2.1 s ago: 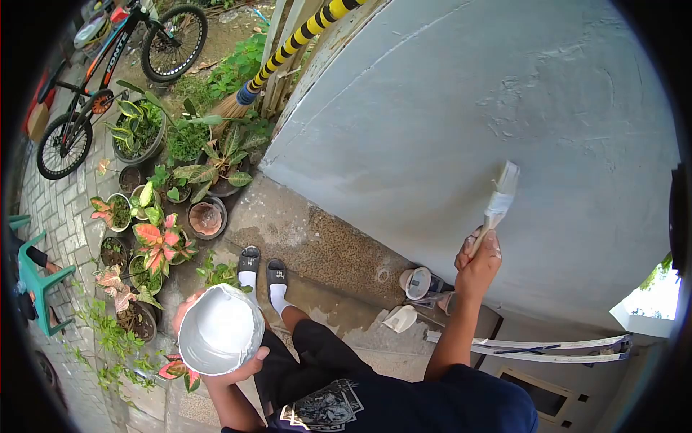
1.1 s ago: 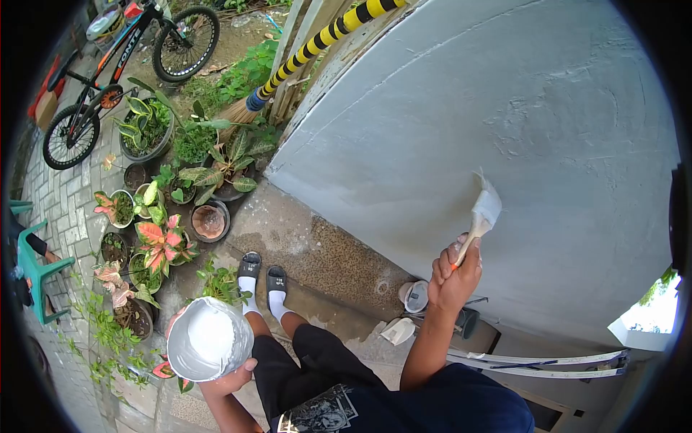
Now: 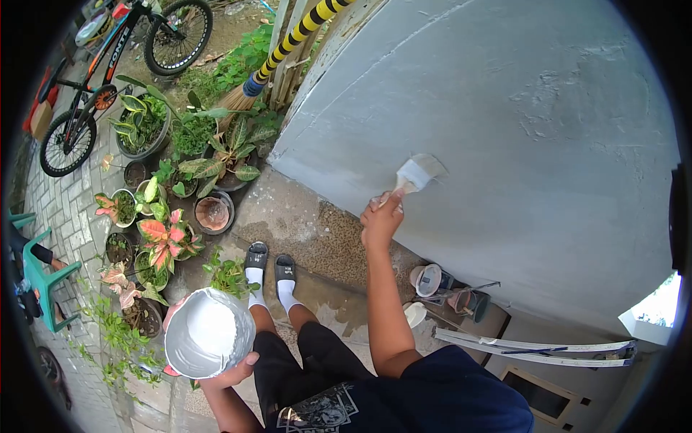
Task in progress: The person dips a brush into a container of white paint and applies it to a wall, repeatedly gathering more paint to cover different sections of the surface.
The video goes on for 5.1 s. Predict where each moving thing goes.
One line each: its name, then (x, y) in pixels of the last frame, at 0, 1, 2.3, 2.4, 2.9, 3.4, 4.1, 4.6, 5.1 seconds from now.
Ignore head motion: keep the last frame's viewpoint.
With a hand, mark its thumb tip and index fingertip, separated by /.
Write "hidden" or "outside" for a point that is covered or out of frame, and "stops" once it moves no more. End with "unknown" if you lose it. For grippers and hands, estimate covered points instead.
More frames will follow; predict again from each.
wooden-handled paintbrush: (409, 182) (347, 185) (424, 206) (484, 219) (328, 199) (446, 206) (320, 192) (473, 204) (335, 187)
round container of white paint: (210, 333) hidden hidden (227, 359) (221, 341) (227, 338) (210, 337) (200, 327) (207, 318)
right hand: (400, 189)/(382, 199) (349, 193)/(339, 205) (432, 218)/(420, 228) (484, 238)/(464, 245) (332, 201)/(326, 211) (435, 220)/(419, 227) (324, 193)/(320, 204) (468, 219)/(445, 221) (336, 192)/(328, 203)

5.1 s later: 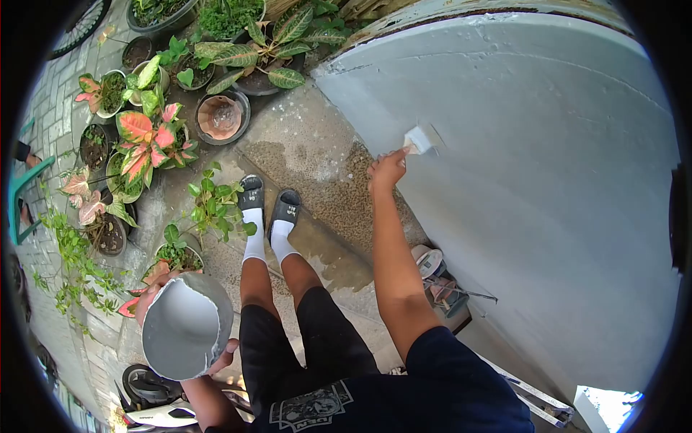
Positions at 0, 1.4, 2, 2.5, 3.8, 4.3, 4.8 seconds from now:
wooden-handled paintbrush: (414, 144) (506, 198) (397, 141) (483, 177) (420, 138) (455, 155) (470, 170)
round container of white paint: (187, 326) (168, 356) (157, 345) (148, 342) (167, 352) (160, 362) (149, 353)
left hand: (236, 342)/(157, 289) (234, 362)/(143, 293) (218, 367)/(125, 292) (220, 358)/(119, 283) (230, 370)/(132, 292) (201, 387)/(129, 321) (195, 372)/(137, 307)
right hand: (413, 150)/(395, 159) (503, 213)/(484, 217) (401, 149)/(398, 158) (475, 182)/(454, 184) (410, 141)/(392, 149) (461, 166)/(452, 176) (465, 174)/(442, 171)

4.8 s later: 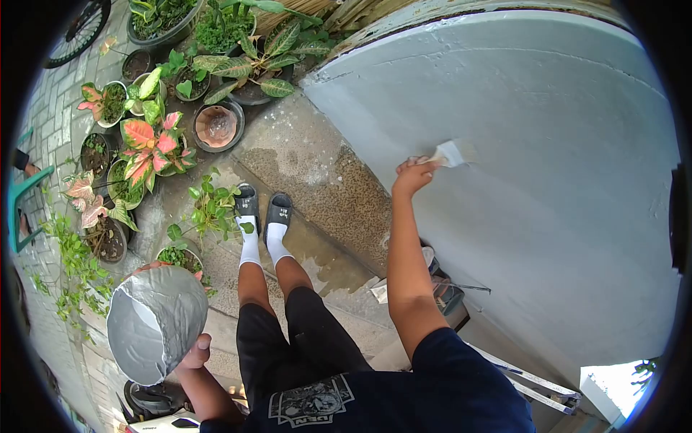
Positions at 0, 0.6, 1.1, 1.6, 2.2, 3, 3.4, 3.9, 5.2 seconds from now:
wooden-handled paintbrush: (444, 157) (455, 177) (433, 153) (395, 145) (423, 153) (481, 179) (370, 136) (497, 194) (497, 201)
round container of white paint: (158, 323) (191, 328) (207, 320) (188, 330) (188, 334) (172, 349) (176, 336) (185, 327) hidden
left hand: (202, 337)/(148, 283) (244, 339)/(168, 293) (260, 330)/(177, 285) (244, 344)/(178, 293) (234, 338)/(175, 307) (224, 354)/(157, 320) (230, 337)/(170, 309) (242, 333)/(186, 291) unknown
right hand: (440, 161)/(419, 160) (457, 187)/(448, 195) (427, 160)/(411, 168) (400, 149)/(392, 159) (418, 158)/(398, 162) (473, 188)/(451, 188) (369, 139)/(360, 150) (494, 209)/(474, 207) (488, 207)/(473, 209)

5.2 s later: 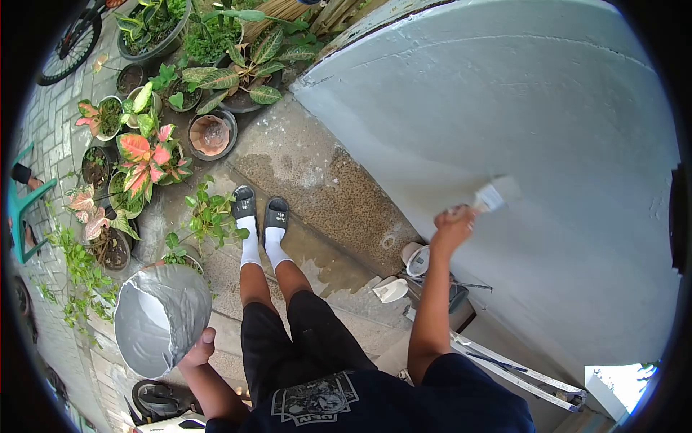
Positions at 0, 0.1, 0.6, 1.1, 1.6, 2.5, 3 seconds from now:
wooden-handled paintbrush: (486, 201) (435, 175) (413, 163) (439, 156) (377, 138) (392, 171) hidden
round container of white paint: hidden hidden (182, 312) (180, 324) (175, 336) outside hidden
right hand: (476, 208)/(460, 210) (426, 178)/(414, 185) (419, 171)/(410, 181) (423, 154)/(409, 158) (380, 143)/(373, 152) (404, 169)/(389, 177) (638, 360)/(636, 356)

